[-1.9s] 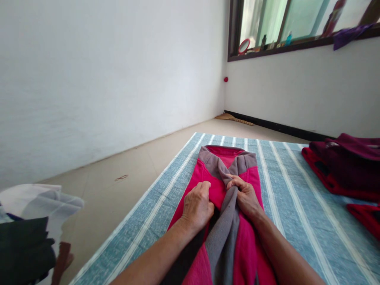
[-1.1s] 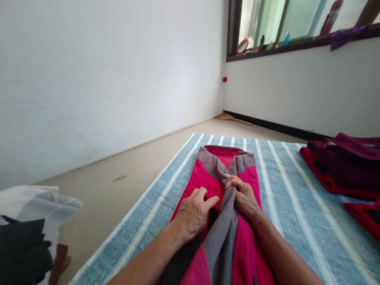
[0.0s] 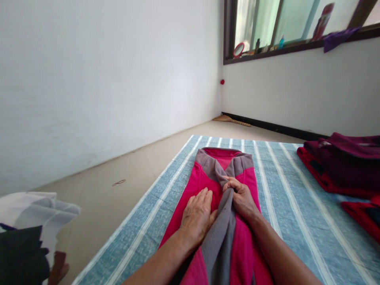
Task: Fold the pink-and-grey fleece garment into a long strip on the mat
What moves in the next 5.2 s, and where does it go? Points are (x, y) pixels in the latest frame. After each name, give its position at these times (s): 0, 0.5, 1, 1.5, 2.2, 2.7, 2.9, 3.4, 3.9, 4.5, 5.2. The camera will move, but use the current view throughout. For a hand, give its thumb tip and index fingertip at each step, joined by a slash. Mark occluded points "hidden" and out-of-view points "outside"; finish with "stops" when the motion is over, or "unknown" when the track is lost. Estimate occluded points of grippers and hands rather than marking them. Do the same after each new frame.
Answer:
pink-and-grey fleece garment: (218, 229) (218, 229) (217, 226) (218, 226) (216, 241) (215, 262) (213, 268) (210, 275) outside outside outside
left hand: (213, 211)/(214, 194) (210, 190)/(214, 186) (220, 201)/(215, 200) (202, 219)/(196, 228) (210, 245)/(208, 239) (201, 272)/(202, 256) outside outside outside outside outside
right hand: (225, 191)/(224, 194) (225, 191)/(224, 194) (222, 188)/(221, 171) (214, 190)/(215, 176) (204, 191)/(210, 181) (205, 189)/(210, 184) (205, 190)/(210, 184) (205, 192)/(211, 186) (222, 264)/(217, 245) outside outside

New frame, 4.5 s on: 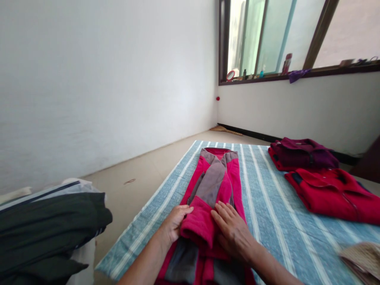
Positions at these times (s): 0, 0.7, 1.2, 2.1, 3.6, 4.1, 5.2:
left hand: (198, 209)/(196, 210) (192, 209)/(193, 214) (190, 211)/(191, 210) (211, 218)/(208, 202) (209, 229)/(208, 209) (194, 232)/(197, 219) (189, 243)/(196, 236)
right hand: (222, 234)/(210, 214) (218, 229)/(210, 223) (219, 227)/(212, 221) (222, 222)/(214, 222) (204, 200)/(207, 187) (204, 232)/(201, 214) outside/(195, 252)

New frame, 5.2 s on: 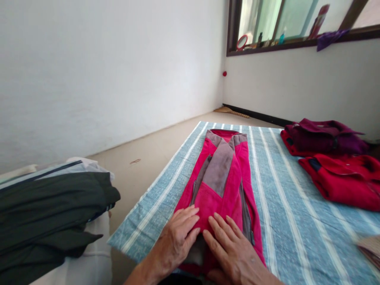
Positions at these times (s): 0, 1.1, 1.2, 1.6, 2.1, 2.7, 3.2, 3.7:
left hand: (195, 226)/(203, 219) (180, 270)/(204, 236) (178, 270)/(204, 236) (174, 269)/(203, 236) (172, 274)/(203, 235) (170, 270)/(202, 236) unknown
right hand: (208, 268)/(202, 233) (207, 275)/(197, 247) (205, 273)/(197, 247) (201, 268)/(197, 245) (201, 266)/(197, 245) (200, 257)/(196, 243) (200, 245)/(197, 238) (203, 234)/(198, 228)

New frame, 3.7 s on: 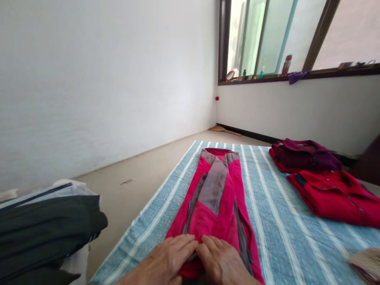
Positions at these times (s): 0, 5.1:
right hand: (200, 261)/(196, 254) (211, 245)/(209, 237)

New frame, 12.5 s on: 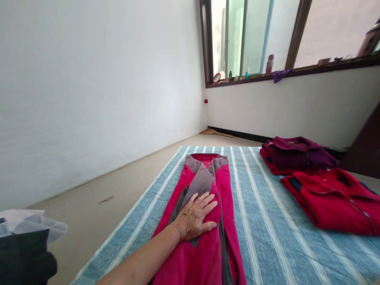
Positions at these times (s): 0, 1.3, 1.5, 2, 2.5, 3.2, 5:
pink-and-grey fleece garment: (202, 222) (201, 225) (200, 220) (198, 211) (197, 210) (196, 210) (200, 213)
left hand: (215, 227)/(218, 204) (222, 178)/(221, 179) (223, 168)/(221, 168) (215, 178)/(219, 178) (216, 179)/(219, 178) (218, 180)/(220, 179) (222, 183)/(223, 181)

